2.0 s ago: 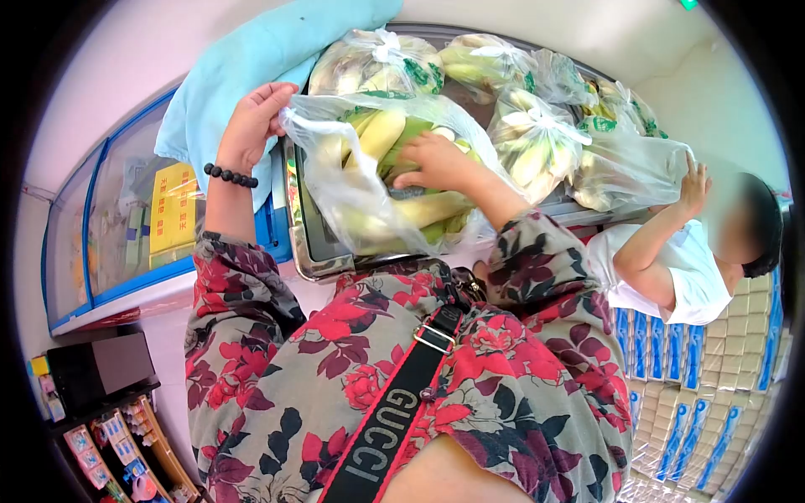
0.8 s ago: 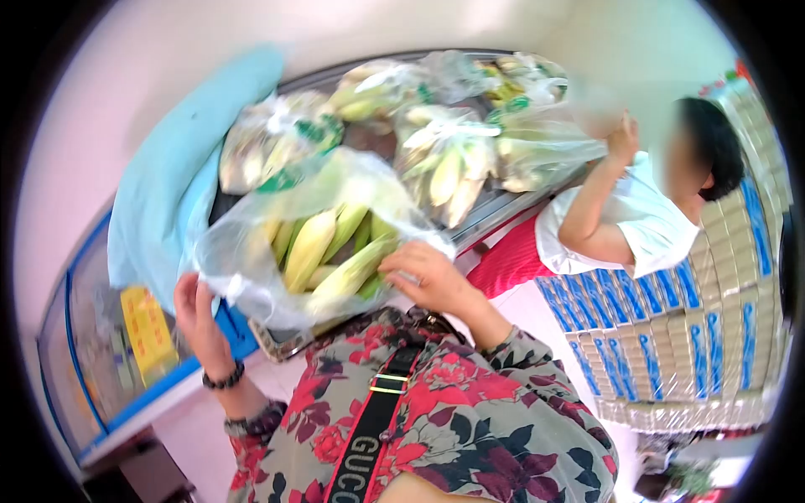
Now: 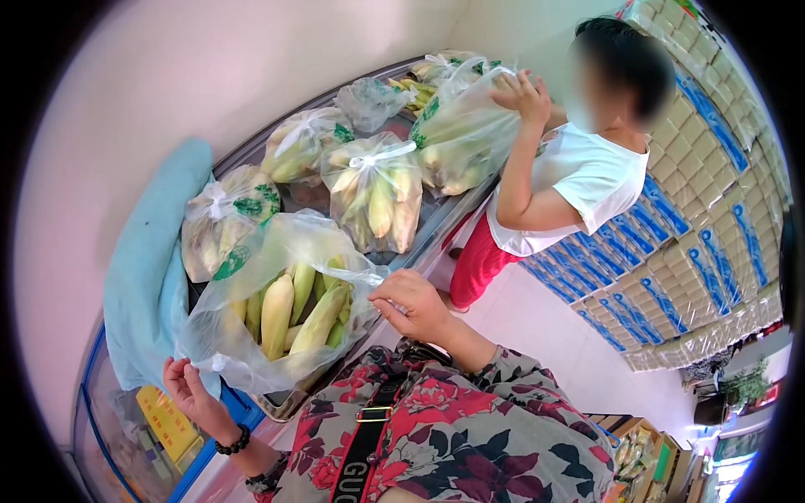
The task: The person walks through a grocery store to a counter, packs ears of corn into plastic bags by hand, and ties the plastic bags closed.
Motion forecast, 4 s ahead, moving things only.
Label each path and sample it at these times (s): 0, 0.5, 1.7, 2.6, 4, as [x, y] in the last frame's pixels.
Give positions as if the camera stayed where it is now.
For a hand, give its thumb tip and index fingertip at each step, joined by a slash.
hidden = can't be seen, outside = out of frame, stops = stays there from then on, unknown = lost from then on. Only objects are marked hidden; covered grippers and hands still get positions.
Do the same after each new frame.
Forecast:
clear plastic bag of corn: [287, 302] [280, 301] [270, 315] [279, 308] [283, 296]
left hand: [185, 368]/[182, 361] [188, 370]/[184, 363] [248, 359]/[233, 339] [230, 283]/[211, 262] [337, 344]/[309, 311]
right hand: [379, 304]/[377, 299] [372, 297]/[370, 291] [334, 313]/[324, 268] [326, 309]/[319, 256] [329, 286]/[342, 242]

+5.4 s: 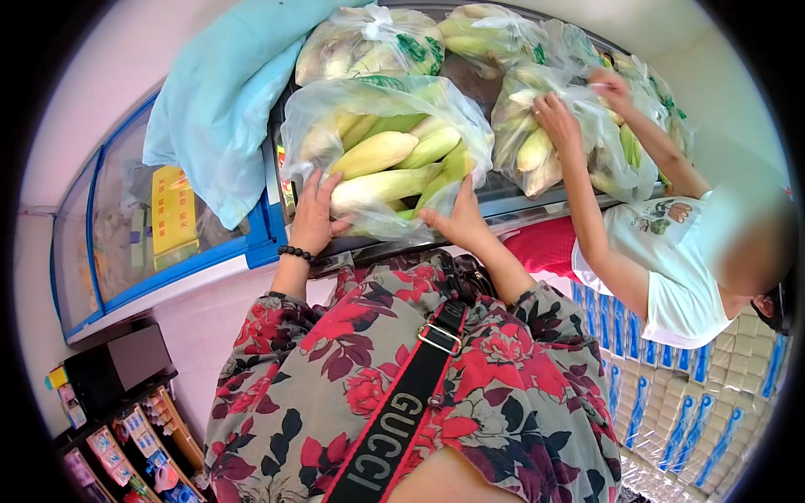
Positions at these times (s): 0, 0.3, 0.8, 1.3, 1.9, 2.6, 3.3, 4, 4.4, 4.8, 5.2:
clear plastic bag of corn: [384, 157] [387, 156] [394, 159] [417, 152] stops
clear plastic bag of corn: [371, 48] [371, 48] [371, 48] [371, 48] [396, 56] [403, 38] [401, 34] [400, 9] [398, 25] [393, 34] [393, 33]
left hand: [348, 218]/[337, 175] [347, 221]/[335, 176] [334, 165]/[333, 139] [355, 34]/[355, 26] [403, 33]/[387, 30] [407, 31]/[401, 20] [358, 8]/[350, 4] [323, 103]/[334, 86] [377, 78]/[382, 48] [374, 118]/[390, 111] [382, 123]/[394, 112]
right hand: [422, 215]/[470, 174] [438, 226]/[461, 182] [449, 176]/[470, 133] [496, 125]/[503, 102] [476, 33]/[477, 35] outside [471, 27]/[470, 17] [476, 3]/outside [440, 6]/outside [435, 68]/[428, 64] [437, 64]/[423, 44]

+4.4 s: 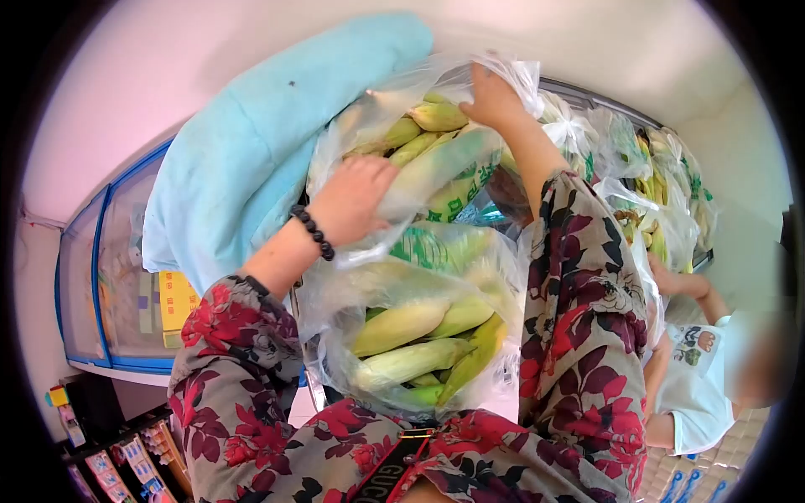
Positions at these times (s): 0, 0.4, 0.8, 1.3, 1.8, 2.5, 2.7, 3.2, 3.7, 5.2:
clear plastic bag of corn: [415, 145] [410, 155] [410, 155] [414, 166] [399, 159] [405, 155] [403, 151] [403, 165] [400, 163] [446, 138]
pale yellow ear of corn: hidden hidden hidden [428, 216] [413, 206] [413, 206] [413, 206] [413, 206] [413, 206] hidden
ear of corn with brown silk: hidden [381, 135] [381, 135] [381, 135] [383, 174] [461, 191] stops
pale ear of corn: hidden hidden hidden hidden hidden [334, 141] [336, 163] [390, 169] [368, 157] [414, 141]
left hand: [389, 215]/[395, 178] [384, 263]/[400, 256] [391, 269]/[404, 257] [373, 254]/[380, 242] [325, 221]/[325, 205] [312, 195]/[313, 188] [314, 192]/[318, 187] [302, 202]/[305, 192] [304, 196]/[317, 179] [347, 368]/[326, 352]
right hand: [468, 102]/[472, 64] [454, 199]/[448, 187] [457, 193]/[443, 168] [490, 229]/[473, 209] [404, 172]/[387, 145] [378, 182]/[355, 162] [341, 160]/[318, 142] [423, 168]/[397, 148] [419, 155]/[390, 133] [449, 473]/[448, 469]

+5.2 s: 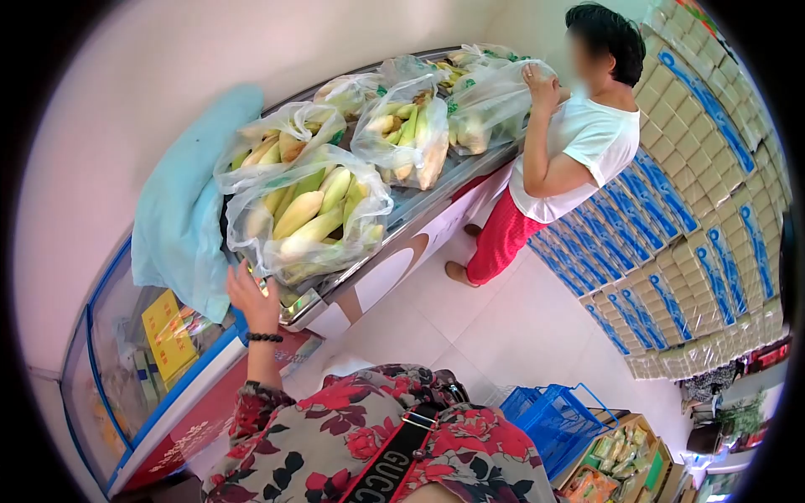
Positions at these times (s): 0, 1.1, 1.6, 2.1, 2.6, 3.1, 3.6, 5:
clear plastic bag of corn: [347, 96] [347, 96] [347, 96] [347, 96] [347, 96] [351, 99] [359, 94] [359, 109]
left hand: [269, 279]/[245, 260] [239, 254]/[219, 234] [269, 258]/[245, 238] [289, 240]/[263, 219] [310, 136]/[295, 118] [301, 151]/[291, 136] [340, 106]/[333, 98] [359, 80]/[352, 80]
right hand: [479, 405]/[477, 405] [440, 403]/[439, 406] [472, 406]/[469, 409] [503, 300]/[500, 300] [452, 144]/[449, 144] [366, 86]/[370, 84] [364, 39]/[366, 41] [365, 85]/[363, 82]

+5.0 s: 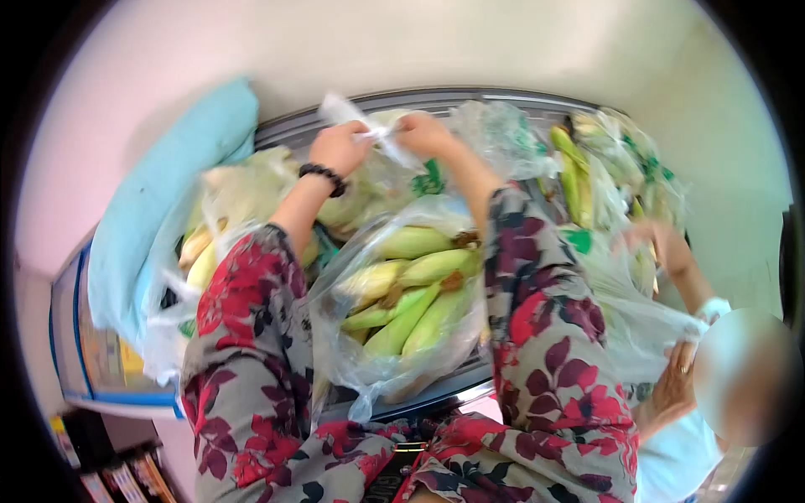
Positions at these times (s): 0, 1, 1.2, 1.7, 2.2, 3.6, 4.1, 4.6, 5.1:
clear plastic bag of corn: [381, 170] [385, 172] [385, 164] [378, 158] [390, 161] [402, 165] [403, 175] [396, 168] [353, 196]
green ear of corn: hidden hidden hidden hidden hidden [429, 195] [424, 118] [417, 143] [409, 171]
left hand: [370, 141]/[363, 133] [291, 189]/[299, 158] [359, 205]/[362, 194] [357, 243]/[354, 236] [374, 190]/[365, 159] [366, 234]/[401, 192] [355, 194]/[343, 151] [374, 193]/[350, 152] [303, 144]/[305, 119]
right hand: [396, 136]/[400, 128] [417, 236]/[419, 231] [376, 261]/[378, 255] [336, 174]/[339, 174] [417, 162]/[430, 146] [454, 189]/[432, 176] [442, 140]/[441, 118] [417, 164]/[415, 138] [471, 132]/[490, 138]

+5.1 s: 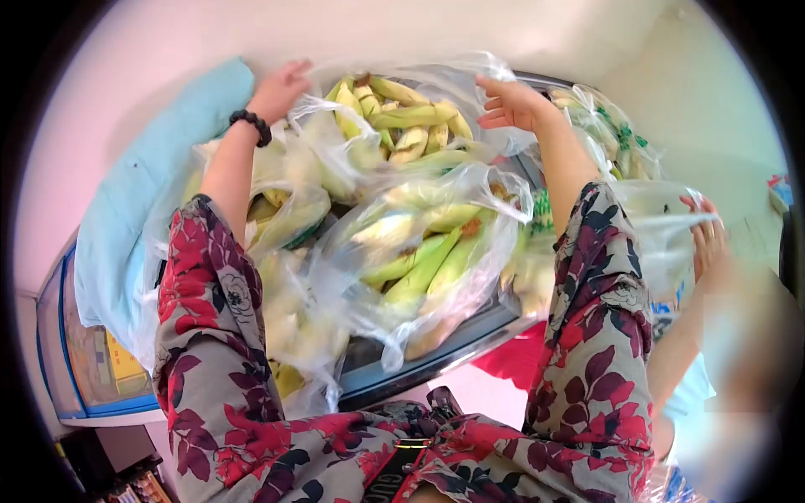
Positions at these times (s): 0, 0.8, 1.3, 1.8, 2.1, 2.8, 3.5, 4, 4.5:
left hand: [310, 87]/[309, 67] [166, 385]/[157, 372] [249, 458]/[241, 447] [228, 445]/[224, 433] [215, 422]/[213, 411] [289, 466]/[278, 449] [348, 485]/[336, 470] [517, 382]/[527, 353] [611, 304]/[617, 274]
right hand: [477, 75]/[487, 89] [450, 456]/[457, 447] outside outside outside outside outside [517, 486]/[512, 484] [592, 411]/[586, 411]

